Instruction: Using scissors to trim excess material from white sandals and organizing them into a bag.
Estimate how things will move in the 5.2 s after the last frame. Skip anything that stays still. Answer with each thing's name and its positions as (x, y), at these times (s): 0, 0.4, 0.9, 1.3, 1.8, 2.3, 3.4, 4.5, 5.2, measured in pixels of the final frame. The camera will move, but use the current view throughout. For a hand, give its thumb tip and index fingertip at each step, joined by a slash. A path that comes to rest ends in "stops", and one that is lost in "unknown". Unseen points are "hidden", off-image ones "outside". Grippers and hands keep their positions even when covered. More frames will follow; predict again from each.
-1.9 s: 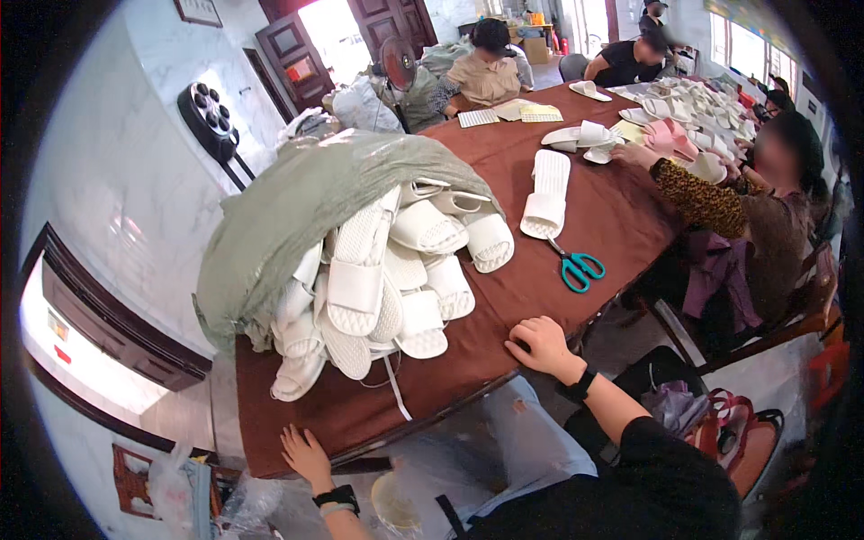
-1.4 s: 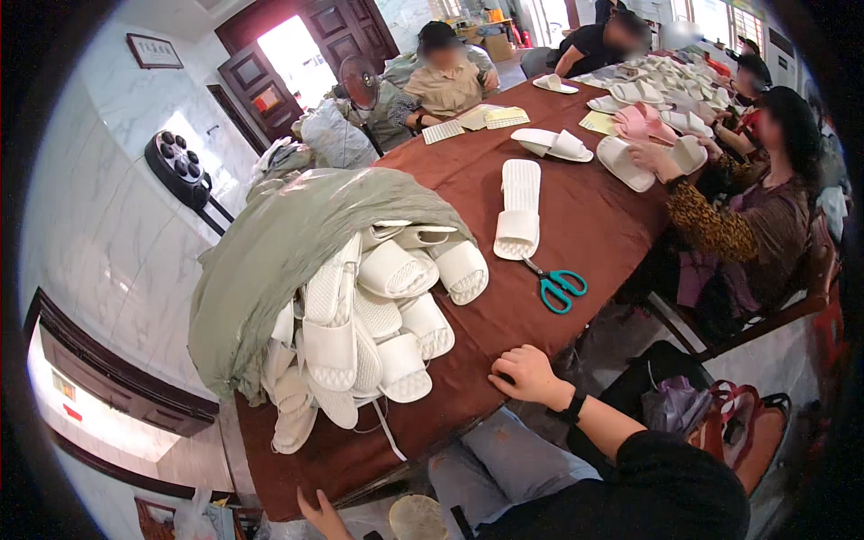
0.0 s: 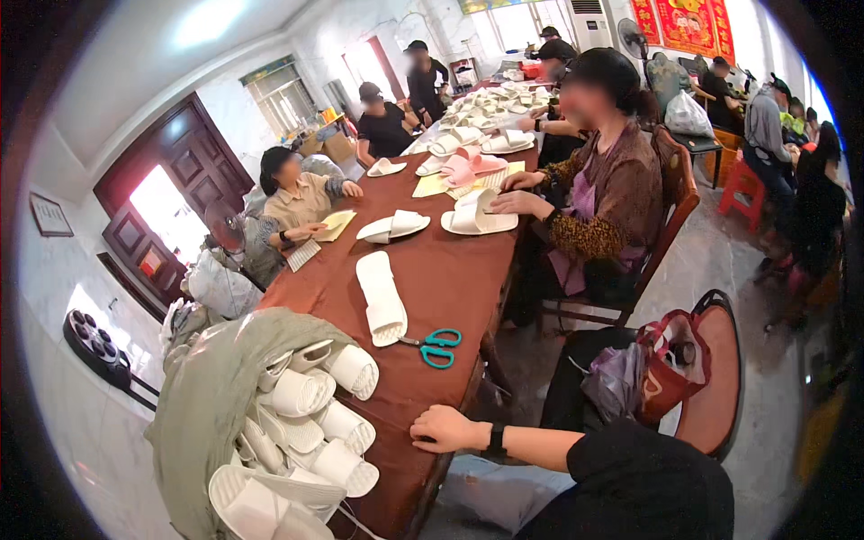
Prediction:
teal-handled scissors: (432, 346) (432, 346) (432, 346) (432, 346) (432, 346) (432, 346) (440, 459) outside (452, 537)
nested pair of white sandals: (270, 513) outside outside outside (406, 537) (397, 517) outside (390, 536) (394, 539)
thin white tie string: hidden hidden outside outside outside (442, 501) hidden (398, 520) (391, 521)
left hand: outside outside outside outside outside/(391, 530) (427, 530)/(374, 522) outside outside outside
right hand: (416, 446)/(420, 439) (419, 437)/(424, 431) (374, 526)/(342, 495) (316, 505)/(300, 493) (368, 505)/(350, 493) (450, 518)/(419, 498) (456, 461)/(431, 446) outside outside/(437, 537)

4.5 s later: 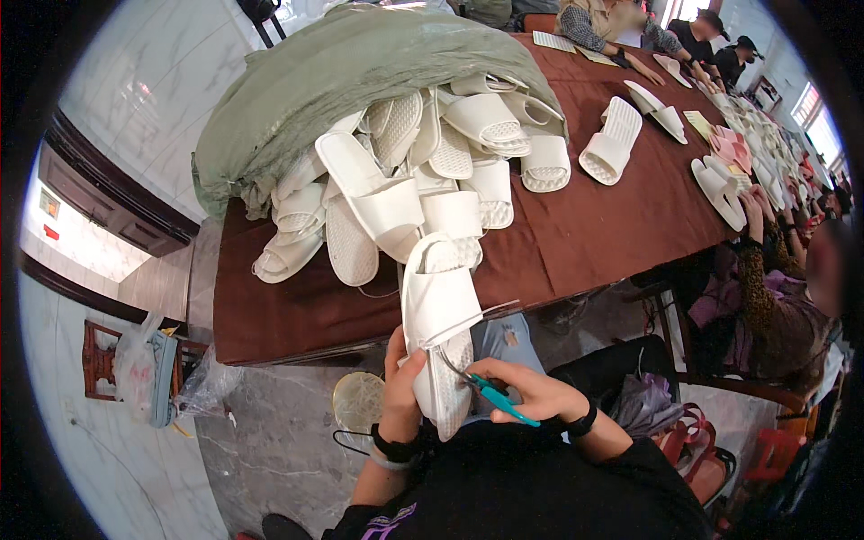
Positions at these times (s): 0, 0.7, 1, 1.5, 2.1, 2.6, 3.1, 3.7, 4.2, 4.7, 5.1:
teal-handled scissors: (489, 393) (489, 391) (495, 384) (544, 342) (602, 329) (553, 317) (455, 344) (505, 370) (706, 146) (566, 250) (570, 242)
nested pair of white sandals: (439, 331) (439, 335) (449, 340) (444, 333) (362, 328) (250, 416) (421, 371) (420, 333) (669, 79) (701, 147) (701, 147)
thin white tie string: (466, 324) (457, 318) (472, 330) (490, 334) (518, 338) (509, 334) (476, 296) (436, 309) (404, 319) hidden hidden
left hand: (421, 351)/(414, 318) (412, 352)/(414, 322) (427, 357)/(427, 331) (433, 357)/(421, 327) (365, 357)/(336, 334) (229, 442)/(235, 405) (349, 392)/(402, 367) (400, 376)/(399, 339) (369, 373)/(363, 351) (295, 412)/(287, 401) (305, 423)/(302, 418)
right hand: (487, 422)/(467, 378) (490, 419)/(477, 374) (490, 409)/(480, 361) (532, 366)/(525, 317) (594, 324)/(608, 289) (541, 315)/(554, 288) (433, 352)/(440, 323) (474, 398)/(473, 355) (709, 139)/(705, 131) (554, 242)/(556, 227) (568, 236)/(571, 221)

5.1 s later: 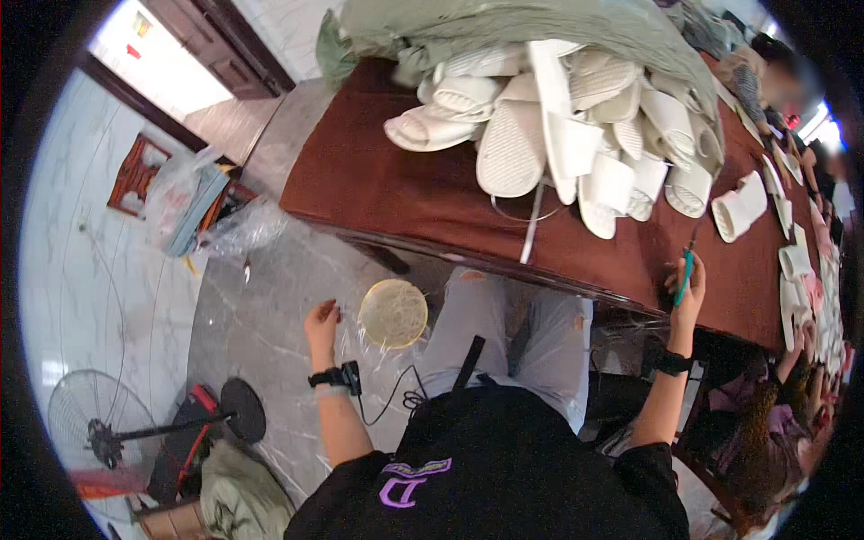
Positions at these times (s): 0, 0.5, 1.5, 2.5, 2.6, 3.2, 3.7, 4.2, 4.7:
teal-handled scissors: (686, 267) (692, 273) (680, 275) (678, 251) (682, 248) (729, 335) (740, 364) (709, 342) (676, 310)
white sandal: (562, 124) (562, 124) (560, 118) (529, 183) (527, 187) (507, 263) (536, 360) (532, 375) (516, 327)
white sandal: hidden hidden hidden (699, 187) (640, 188) (681, 241) (659, 350) (619, 368) (565, 280)
thin white tie string: hidden hidden hidden (605, 228) (604, 234) (599, 323) (593, 398) (584, 417) (561, 344)
left hand: (336, 309)/(334, 302) (350, 298)/(343, 288) (561, 177)/(529, 104) (491, 244)/(437, 107) (492, 254)/(434, 114) (470, 288)/(473, 230) (526, 306)/(566, 322) (538, 333)/(573, 349) (485, 281)/(526, 269)
right hand: (682, 261)/(687, 250) (687, 265)/(691, 255) (678, 266)/(682, 256) (676, 242)/(676, 231) (680, 235)/(678, 224) (717, 313)/(737, 300) (739, 384)/(737, 357) (710, 367)/(706, 347) (690, 309)/(663, 284)

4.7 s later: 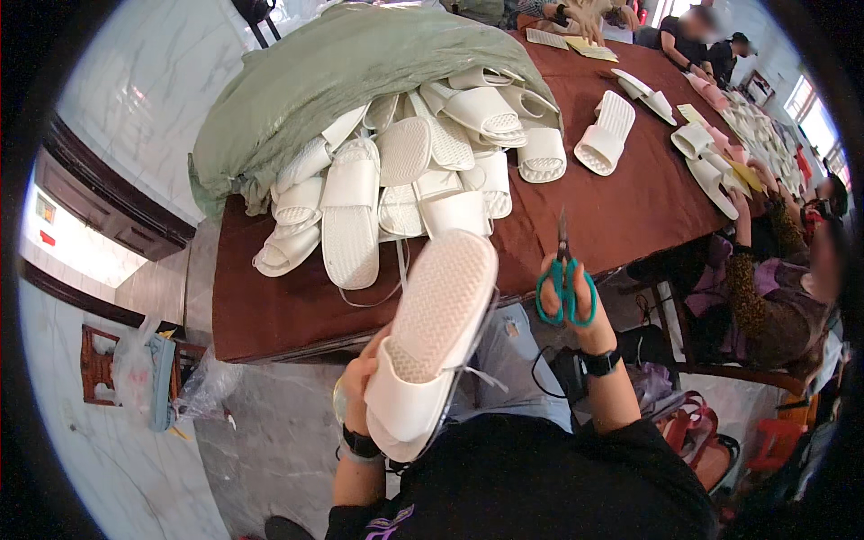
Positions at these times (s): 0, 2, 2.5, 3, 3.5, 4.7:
teal-handled scissors: (564, 278) (539, 326) (555, 315) (603, 292) (551, 314) (618, 319)
white sandal: (416, 378) (489, 293) (489, 296) (525, 309) (453, 352) (524, 290)
white sandal: (439, 317) (495, 289) (494, 292) (530, 305) (457, 348) (527, 287)
thin white tie string: (466, 371) (457, 353) (401, 315) (360, 359) (330, 361) (393, 349)
left hand: (366, 357)/(406, 325) (376, 309)/(424, 294) (460, 340)/(457, 324) (308, 373)/(287, 339) (293, 366)/(257, 336) (290, 346)/(282, 323)
right hand: (575, 270)/(541, 263) (520, 333)/(514, 316) (537, 327)/(534, 307) (586, 297)/(587, 273) (535, 326)/(528, 302) (603, 315)/(601, 285)

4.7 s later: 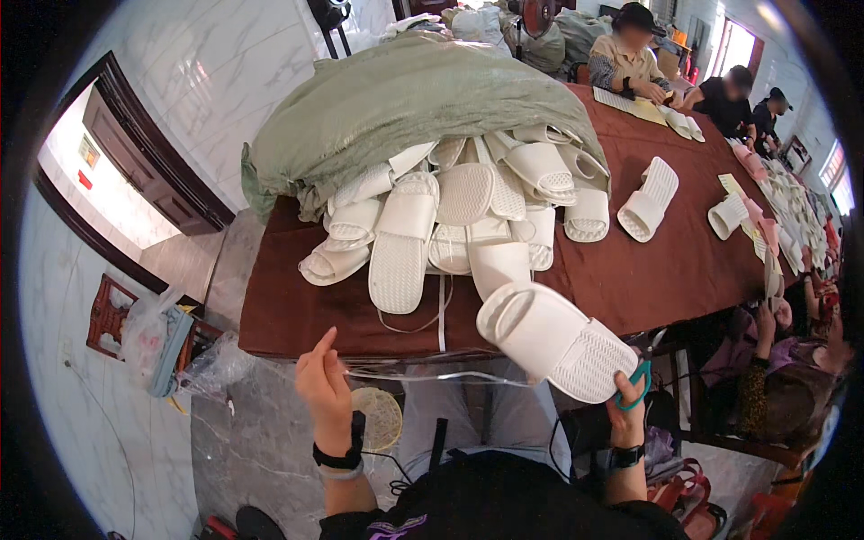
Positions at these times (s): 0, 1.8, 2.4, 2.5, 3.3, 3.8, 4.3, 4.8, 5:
teal-handled scissors: (635, 382) (694, 346) (725, 218) (690, 232) (619, 317) (586, 352) (504, 392) (508, 380) (513, 374)
white sandal: (556, 343) (672, 277) (729, 179) (697, 192) (707, 181) stops
white sandal: (559, 340) (671, 275) (728, 176) (697, 189) (707, 179) stops
nested pair of white sandals: (402, 243) (402, 243) (402, 243) (402, 243) (432, 264) (424, 282) (389, 338) (386, 351) (399, 349)
thin white tie string: (409, 329) (409, 329) (409, 329) (409, 329) (473, 342) (478, 329) (448, 295) (443, 318) (448, 299)
left hand: (328, 352)/(324, 329) (308, 427)/(310, 431) (314, 384)/(304, 376) (311, 374)/(303, 364) (420, 259)/(392, 234) (420, 285)/(402, 267) (383, 365)/(363, 342) (377, 370)/(359, 347) (386, 367)/(370, 343)
right hand: (621, 376)/(624, 348) (700, 329)/(693, 323) (734, 203)/(725, 193) (698, 213)/(691, 208) (611, 307)/(612, 299) (586, 348)/(568, 328) (525, 374)/(460, 402) (520, 355)/(476, 387) (520, 390)/(490, 360)

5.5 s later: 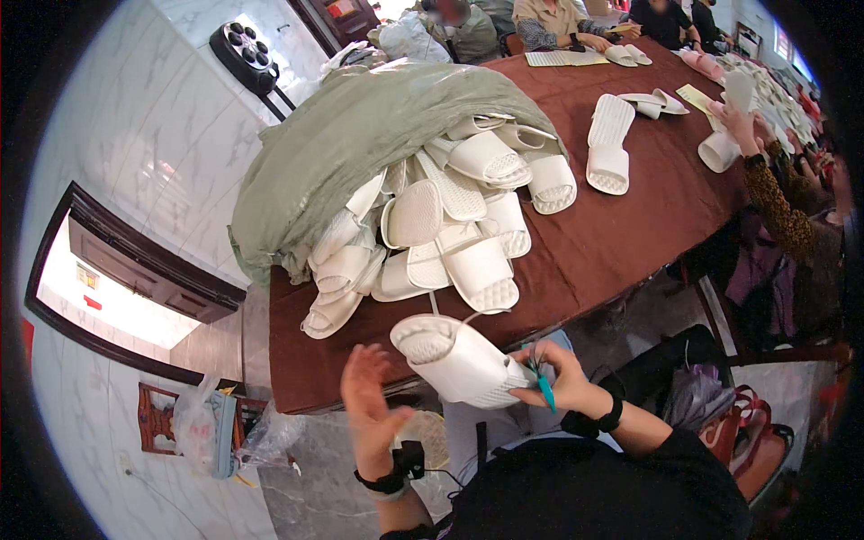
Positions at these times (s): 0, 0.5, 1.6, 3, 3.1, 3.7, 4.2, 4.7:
teal-handled scissors: (543, 383) (552, 391) (630, 255) (565, 322) (572, 316) (549, 353) (557, 339) (603, 268)
nested pair of white sandals: (462, 362) (481, 377) (607, 130) stops
white sandal: (478, 267) (478, 267) (478, 267) (437, 407) (426, 394) (462, 362) (478, 360) (486, 380)
white sandal: hidden hidden hidden (516, 307) (536, 289) (505, 332) (514, 297) (526, 330)
thin white tie string: (475, 317) (385, 380) hidden hidden hidden hidden hidden hidden
left hand: (427, 413)/(383, 351) (330, 398)/(328, 383) (386, 422)/(373, 413) (406, 446)/(409, 424) (405, 445)/(405, 423) (450, 415)/(446, 395) (460, 410)/(456, 387) (446, 426)/(458, 397)
right hand: (515, 394)/(519, 357) (532, 405)/(534, 372) (618, 246)/(620, 234) (546, 320)/(547, 308) (562, 310)/(551, 302) (522, 361)/(530, 336) (518, 343)/(541, 317) (576, 275)/(584, 253)

